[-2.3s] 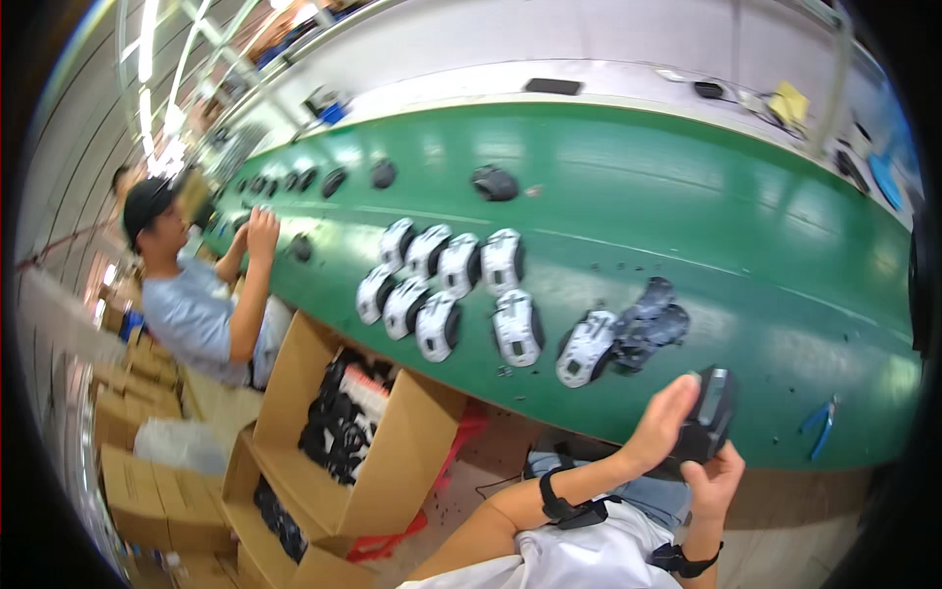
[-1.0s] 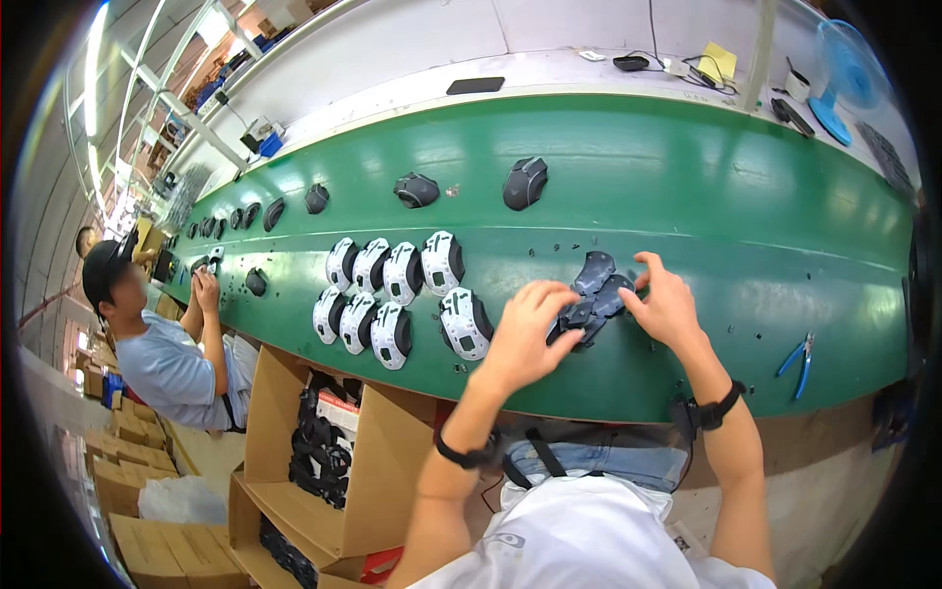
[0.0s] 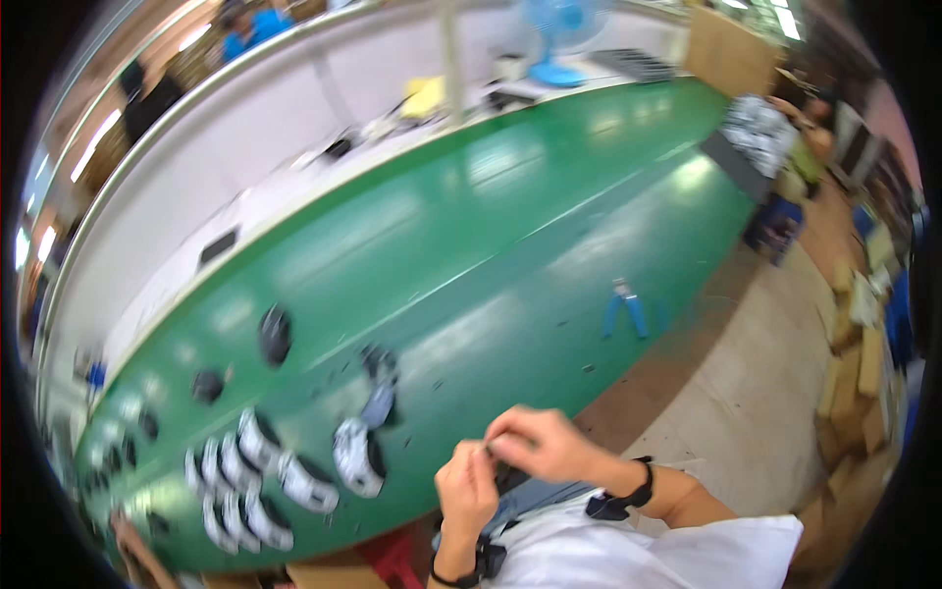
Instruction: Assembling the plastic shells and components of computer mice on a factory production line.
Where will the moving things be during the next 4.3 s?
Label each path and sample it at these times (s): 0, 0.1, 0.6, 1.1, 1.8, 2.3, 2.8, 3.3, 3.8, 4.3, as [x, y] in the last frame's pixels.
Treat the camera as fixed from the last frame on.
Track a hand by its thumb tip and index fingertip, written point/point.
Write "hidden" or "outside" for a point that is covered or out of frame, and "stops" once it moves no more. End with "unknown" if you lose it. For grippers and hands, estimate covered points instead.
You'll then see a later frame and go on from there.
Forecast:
black mouse top cover: [497, 459] [488, 471] [485, 461] [486, 463] [484, 463] [484, 480] [503, 468] [505, 467] [501, 432] [487, 438]
white and black mouse body: [358, 456] [358, 456] [358, 456] [358, 456] [358, 456] [358, 456] [358, 456] [358, 456] [358, 456] [380, 458]
left hand: [479, 446]/[488, 452] [465, 443]/[472, 458] [468, 442]/[472, 453] [464, 440]/[468, 445] [461, 436]/[466, 447] [460, 452]/[479, 470] [471, 446]/[477, 455] [479, 449]/[489, 465] [419, 457]/[405, 450] [415, 456]/[352, 451]
right hand: [497, 445]/[496, 436] [483, 446]/[490, 449] [480, 447]/[479, 452] [482, 449]/[481, 444] [483, 451]/[495, 449] [483, 465]/[489, 468] [487, 461]/[496, 460] [506, 441]/[507, 431] [510, 450]/[500, 428] [498, 463]/[487, 439]

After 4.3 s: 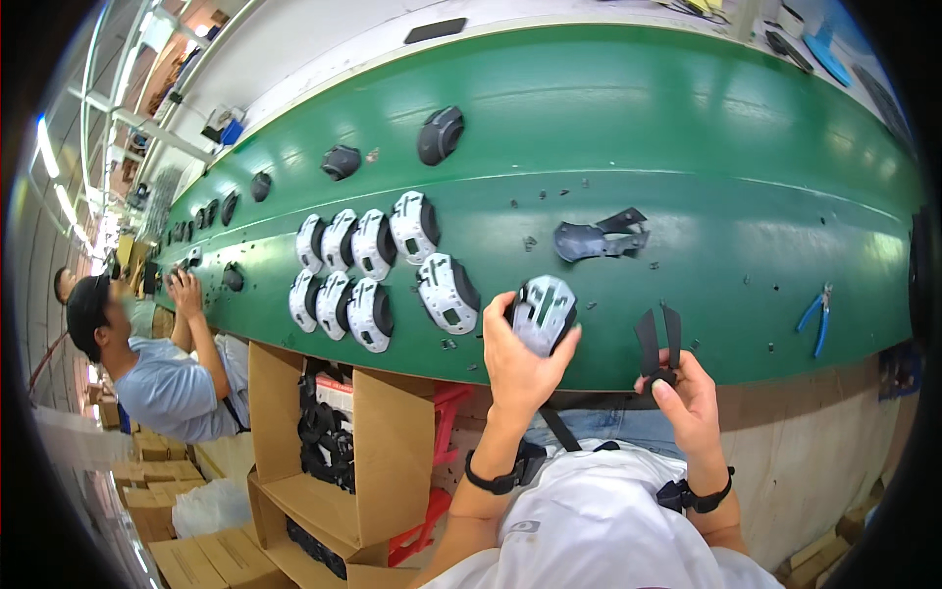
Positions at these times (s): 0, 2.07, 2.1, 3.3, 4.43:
black mouse top cover: [659, 353] [620, 338] [620, 339] [624, 337] [637, 355]
white and black mouse body: [542, 315] [608, 343] [608, 344] [612, 350] [630, 360]
left hand: [571, 330]/[509, 292] [604, 357]/[592, 331] [605, 357]/[591, 331] [587, 363]/[594, 326] [639, 408]/[613, 325]
right hand: [652, 384]/[654, 354] [627, 381]/[647, 352] [627, 379]/[649, 351] [616, 395]/[644, 348] [635, 418]/[644, 367]

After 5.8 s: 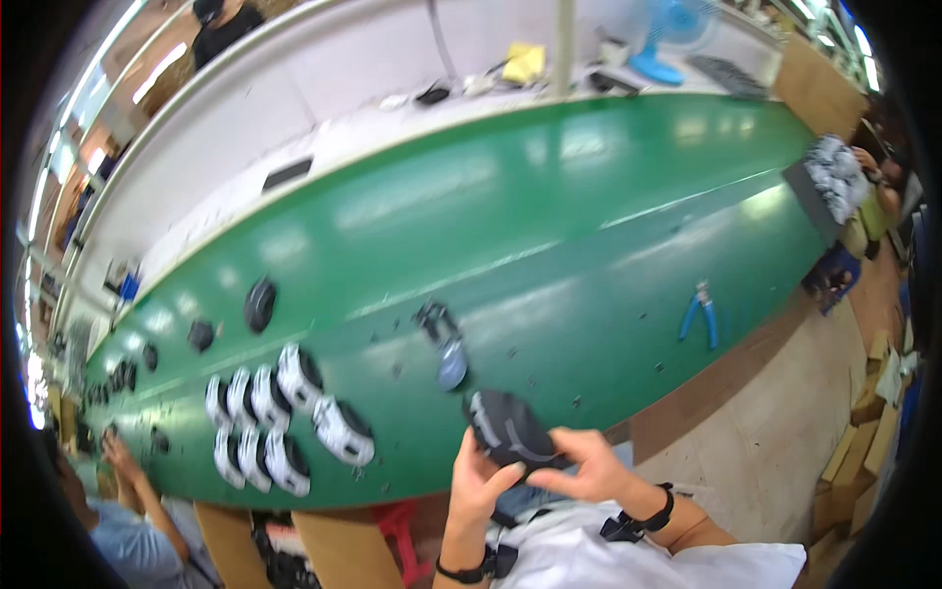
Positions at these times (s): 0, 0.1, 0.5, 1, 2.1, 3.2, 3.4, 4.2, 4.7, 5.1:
black mouse top cover: [511, 426] [514, 436] [514, 450] [543, 465] [562, 468] [551, 455] [554, 454] [558, 432] [589, 425] [549, 449]
white and black mouse body: [508, 431] [511, 442] [509, 456] [541, 472] [561, 473] [550, 469] [553, 470] [556, 441] [588, 430] [549, 454]
left hand: [526, 468]/[496, 412] [513, 472]/[496, 416] [496, 448]/[486, 401] [485, 436]/[471, 419] [538, 433]/[529, 455] [516, 430]/[509, 453] [521, 426]/[513, 452] [540, 428]/[522, 431] [588, 423]/[561, 430] [532, 419]/[531, 429]
right hand: [533, 480]/[536, 453] [531, 491]/[532, 458] [529, 489]/[526, 460] [545, 469]/[547, 455] [551, 443]/[549, 452] [532, 449]/[531, 450] [537, 449]/[535, 452] [558, 420]/[548, 418] [608, 379]/[577, 399] [555, 394]/[545, 410]

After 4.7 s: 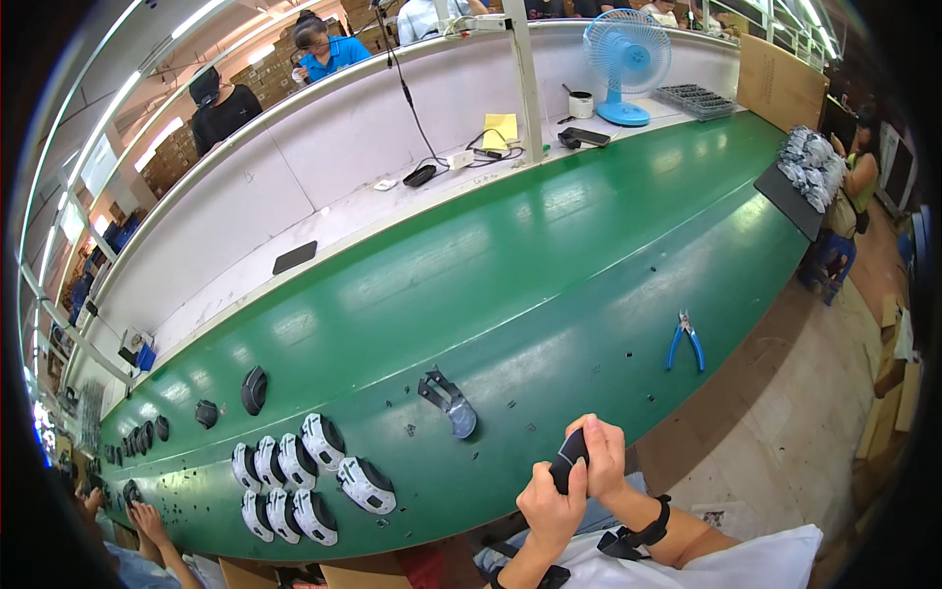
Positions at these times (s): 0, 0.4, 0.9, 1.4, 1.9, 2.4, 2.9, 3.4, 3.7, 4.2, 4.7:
black mouse top cover: [570, 458] [539, 483] [537, 470] [552, 481] [562, 477] [558, 478] [533, 476] [456, 363] [479, 300] [449, 318] [449, 318]
white and black mouse body: [570, 462] [539, 487] [537, 476] [552, 486] [562, 481] [558, 482] [533, 478] [456, 366] [480, 303] [449, 321] [449, 321]
black mouse top cover: [450, 405] [450, 405] [450, 405] [450, 405] [450, 405] [450, 405] [450, 405] [450, 405] [454, 389] [537, 434] [548, 458]
left hand: [579, 460]/[556, 470] [528, 464]/[530, 473] [521, 475]/[521, 478] [521, 474]/[523, 481] [529, 486]/[545, 469] [528, 481]/[537, 485] [537, 461]/[540, 476] [448, 446]/[436, 431] [496, 408]/[468, 390] [514, 465]/[503, 447] [529, 459]/[535, 460]
right hand: [589, 419]/[567, 441] [545, 439]/[540, 455] [561, 437]/[558, 453] [537, 496]/[547, 482] [565, 472]/[570, 466] [554, 480]/[566, 469] [559, 456]/[565, 464] [469, 347]/[475, 353] [491, 280]/[501, 254] [537, 417]/[527, 408] [551, 457]/[552, 459]

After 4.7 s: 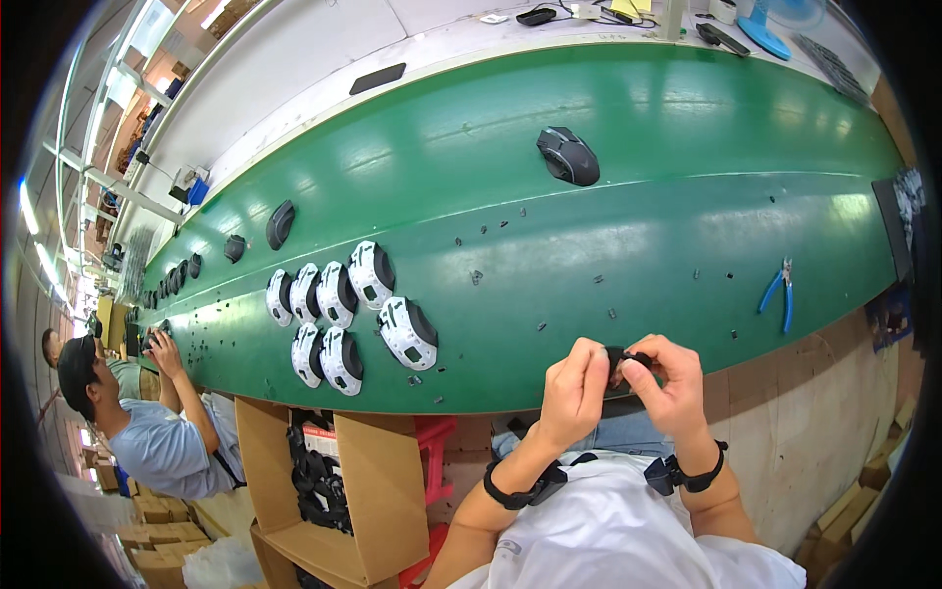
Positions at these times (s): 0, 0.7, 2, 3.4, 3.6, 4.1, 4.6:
black mouse top cover: [624, 362] [611, 379] [617, 392] [617, 375] [615, 382] [619, 371] [570, 364]
left hand: [606, 356]/[610, 359] [592, 336]/[599, 368] [608, 359]/[599, 377] [597, 350]/[592, 374] [597, 346]/[590, 371] [604, 344]/[601, 377] [529, 326]/[546, 348]
right hand: [629, 363]/[628, 365] [614, 361]/[615, 368] [621, 363]/[619, 369] [610, 361]/[614, 364] [609, 366]/[615, 369] [627, 347]/[628, 343] [579, 384]/[576, 351]

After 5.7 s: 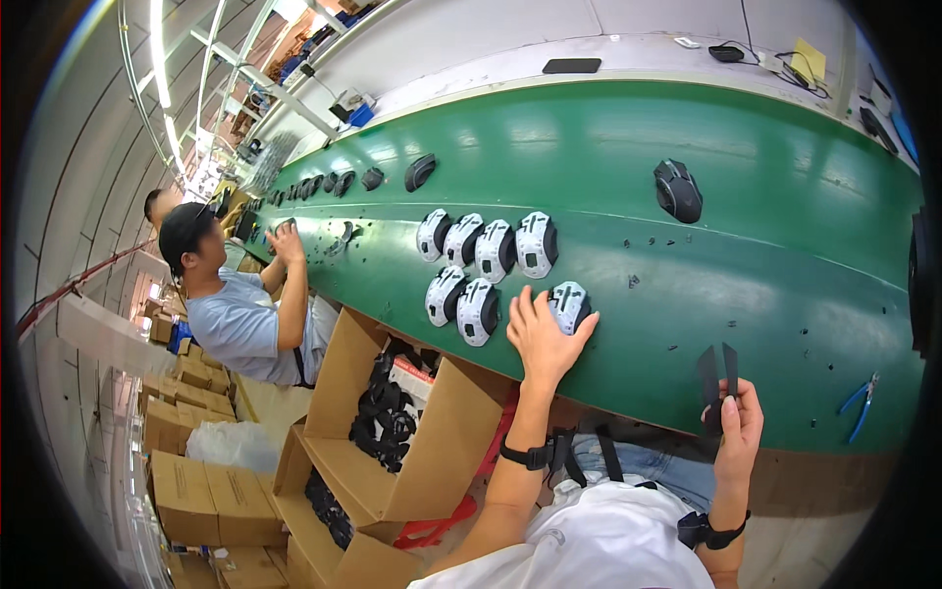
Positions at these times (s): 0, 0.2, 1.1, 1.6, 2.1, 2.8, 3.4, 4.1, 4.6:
black mouse top cover: [717, 387] [724, 376] [723, 388] [736, 384] [720, 392] [732, 398] stops
white and black mouse body: [568, 308] [580, 315] [703, 370] [717, 377] [717, 379] [723, 392] stops
left hand: [585, 316]/[537, 292] [609, 327]/[557, 295] [709, 374]/[710, 344] [715, 418]/[707, 347] [719, 427]/[709, 346] [718, 429]/[718, 363] [729, 427]/[730, 369] [728, 427]/[728, 375] [724, 418]/[720, 375]
right hand: [728, 398]/[721, 388] [719, 404]/[721, 388] [708, 424]/[746, 391] [706, 429]/[750, 396] [711, 437]/[729, 420] [735, 432]/[742, 423] [745, 419]/[750, 391] [740, 417]/[758, 408] [740, 423]/[770, 385]

